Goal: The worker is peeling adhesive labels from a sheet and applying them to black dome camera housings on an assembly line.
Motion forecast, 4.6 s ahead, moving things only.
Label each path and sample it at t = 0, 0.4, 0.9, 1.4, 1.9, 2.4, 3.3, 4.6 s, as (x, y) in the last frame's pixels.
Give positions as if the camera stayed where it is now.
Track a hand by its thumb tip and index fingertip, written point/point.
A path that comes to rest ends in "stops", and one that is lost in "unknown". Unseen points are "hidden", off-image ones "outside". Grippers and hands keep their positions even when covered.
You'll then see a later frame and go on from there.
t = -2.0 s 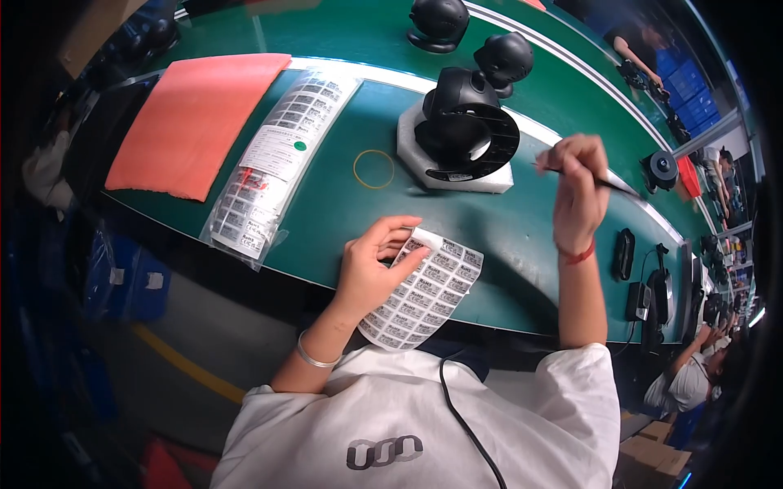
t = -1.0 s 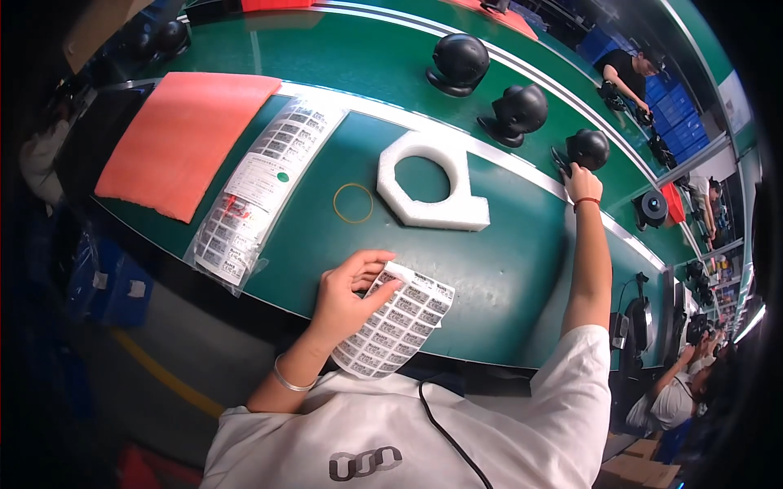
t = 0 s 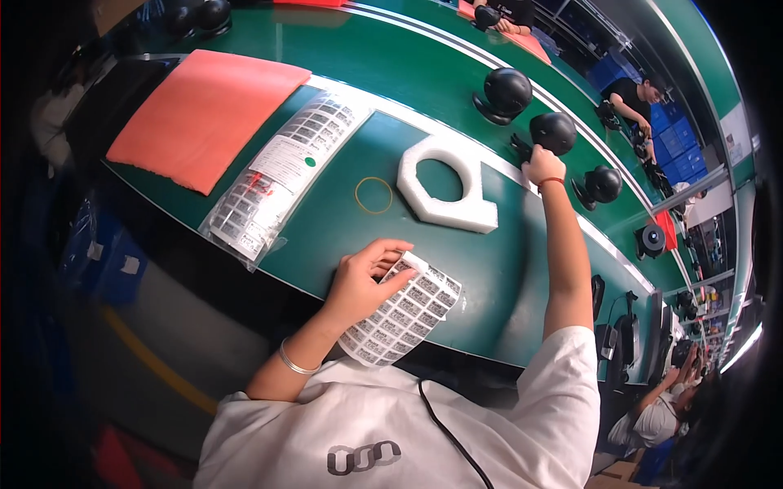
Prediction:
black tweezers: (520, 149) (530, 146) (550, 141) (511, 128) (535, 210) (471, 277) (503, 261) (466, 263)
black dome camera housing: (551, 134) (534, 155) (461, 168) stops
black dome camera housing: (505, 94) (505, 94) (505, 94) (540, 118) (564, 191) (557, 245) stops
left hand: (413, 273)/(408, 247) (418, 274)/(415, 249) (418, 275)/(413, 250) (416, 274)/(414, 249) (406, 262)/(401, 229) (399, 263)/(399, 253) (400, 268)/(396, 258) (412, 282)/(410, 261)
right hand: (531, 162)/(537, 156) (549, 165)/(559, 163) (518, 146)/(517, 151) (504, 128)/(520, 132) (539, 220)/(546, 216) (450, 279)/(455, 252) (469, 277)/(469, 249) (450, 238)/(451, 228)

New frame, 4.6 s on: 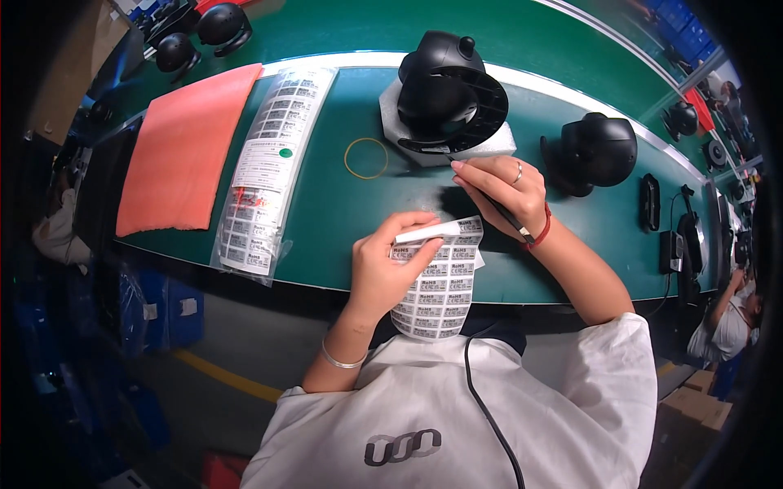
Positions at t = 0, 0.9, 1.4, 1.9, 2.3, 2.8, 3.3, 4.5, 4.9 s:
black tweezers: (492, 202) (495, 194) (520, 162) (467, 74) (450, 21) (461, 3) (543, 173) (502, 198) (492, 214)
black dome camera housing: (450, 93) (450, 93) (450, 93) (441, 91) outside outside (611, 51) stops
black dome camera housing: (593, 153) (593, 153) (593, 153) (593, 153) (593, 153) (593, 153) (595, 150) (445, 93) (445, 93)
left hand: (438, 241)/(428, 219) (438, 242)/(430, 223) (439, 240)/(431, 223) (442, 240)/(436, 222) (445, 234)/(435, 216) (447, 237)/(440, 220) (447, 241)/(438, 222) (427, 232)/(419, 223) (424, 230)/(413, 218)
right hand: (465, 178)/(459, 167) (463, 175)/(457, 163) (482, 168)/(470, 161) (469, 102)/(477, 73) (466, 19)/(468, 25) (454, 17)/(463, 20) (544, 183)/(553, 160) (475, 175)/(479, 155) (458, 228)/(464, 219)

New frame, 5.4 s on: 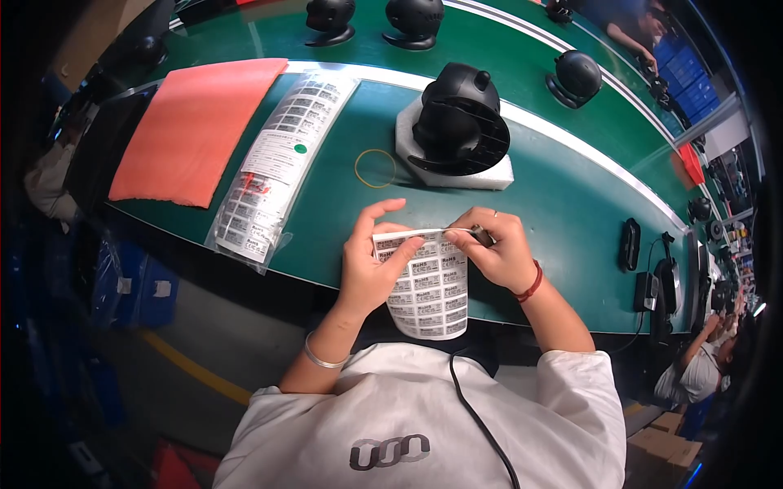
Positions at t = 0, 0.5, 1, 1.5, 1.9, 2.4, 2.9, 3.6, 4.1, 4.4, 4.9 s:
black tweezers: (480, 235) (492, 224) (524, 212) (512, 228) (500, 240) (487, 224) (493, 218) (474, 220) (489, 151) (496, 106) hidden
black dome camera housing: (460, 120) (460, 120) (460, 120) (460, 120) (460, 120) (460, 120) (460, 120) (460, 120) (460, 120) (442, 91) (425, 18)
left hand: (419, 242)/(400, 202) (417, 240)/(396, 196) (411, 231)/(385, 191) (411, 232)/(385, 190) (413, 238)/(394, 192) (414, 239)/(399, 197) (415, 240)/(401, 199) (416, 240)/(402, 201) (420, 240)/(410, 204) (421, 240)/(411, 206) (427, 236)/(418, 210)
right hand: (450, 239)/(452, 233) (458, 230)/(460, 227) (498, 233)/(498, 204) (482, 234)/(479, 218) (486, 217)/(479, 210) (476, 204)/(466, 193) (473, 202)/(468, 191) (457, 195)/(453, 187) (523, 138)/(519, 117) (479, 117)/(485, 96) (449, 61)/(440, 54)

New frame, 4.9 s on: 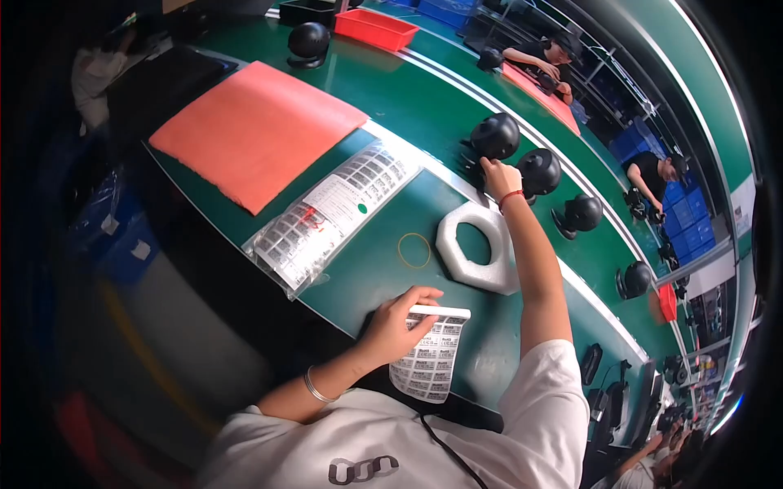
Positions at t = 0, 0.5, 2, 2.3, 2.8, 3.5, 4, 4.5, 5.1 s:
black tweezers: hidden hidden (573, 243) (581, 247) (576, 273) (555, 323) (468, 343) (491, 338) (534, 308)
black dome camera housing: (493, 139) (561, 197) stops
black dome camera housing: (580, 214) (580, 214) (602, 238) (606, 244) (604, 263) (592, 316) (574, 336) stops
black dome camera housing: (538, 171) (535, 180) (493, 233) stops
left hand: (434, 317)/(435, 294) (432, 316)/(433, 295) (423, 318)/(424, 297) (422, 318)/(423, 298) (427, 318)/(425, 293) (431, 318)/(429, 292) (432, 322)/(415, 326) (428, 330)/(424, 317) (426, 315)/(424, 308)
right hand: (487, 173)/(482, 163) (536, 219)/(532, 200) (575, 252)/(578, 240) (584, 256)/(586, 254) (576, 279)/(582, 279) (553, 326)/(563, 334) (450, 346)/(457, 319) (470, 334)/(474, 335) (528, 310)/(522, 301)

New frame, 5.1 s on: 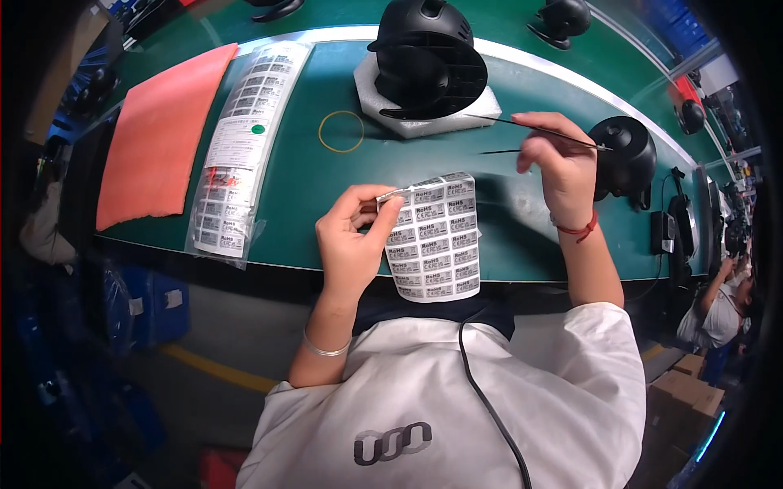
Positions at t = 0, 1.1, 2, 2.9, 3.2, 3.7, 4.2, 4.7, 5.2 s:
white label sheet: (433, 238) (436, 256) (443, 252) (442, 251) (443, 249) stops
black tweezers: (538, 132) (497, 212) (507, 216) (497, 154) (501, 143) (503, 142) (506, 134) (494, 150) (478, 154)
left hand: (399, 200)/(392, 192) (411, 215)/(402, 205) (420, 212)/(402, 181) (423, 218)/(407, 178) stops
right hand: (531, 138)/(517, 128) (470, 220)/(467, 201) (480, 217)/(476, 209) (478, 145)/(466, 134) (479, 137)/(468, 128) (476, 138)/(469, 128) (475, 132)/(471, 122) (470, 136)/(466, 127) (464, 142)/(465, 130)

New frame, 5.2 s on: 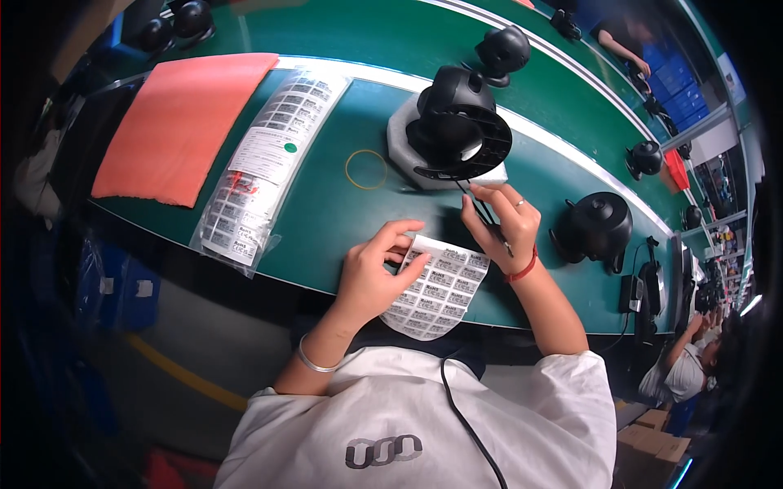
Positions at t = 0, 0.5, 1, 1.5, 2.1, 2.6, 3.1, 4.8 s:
black tweezers: (482, 213) (490, 116) (439, 67) (502, 72) (501, 84) (498, 107) (470, 258) (504, 244)
black dome camera housing: (459, 123) (449, 123) (455, 32) stops
black dome camera housing: (502, 53) (502, 53) (502, 53) (543, 68) (534, 96) (451, 120) (461, 123) (461, 123)
left hand: (425, 257)/(419, 225) (428, 257)/(422, 227) (427, 257)/(423, 230) (429, 253)/(423, 229) (431, 255)/(426, 232) (421, 245)/(414, 231) (421, 252)/(403, 247) (409, 253)/(402, 212)
right hand: (471, 200)/(476, 190) (495, 131)/(495, 109) (451, 69)/(452, 62) (511, 84)/(510, 82) (552, 99)/(557, 89) (480, 139)/(487, 103) (444, 258)/(452, 253) (467, 249)/(465, 237)

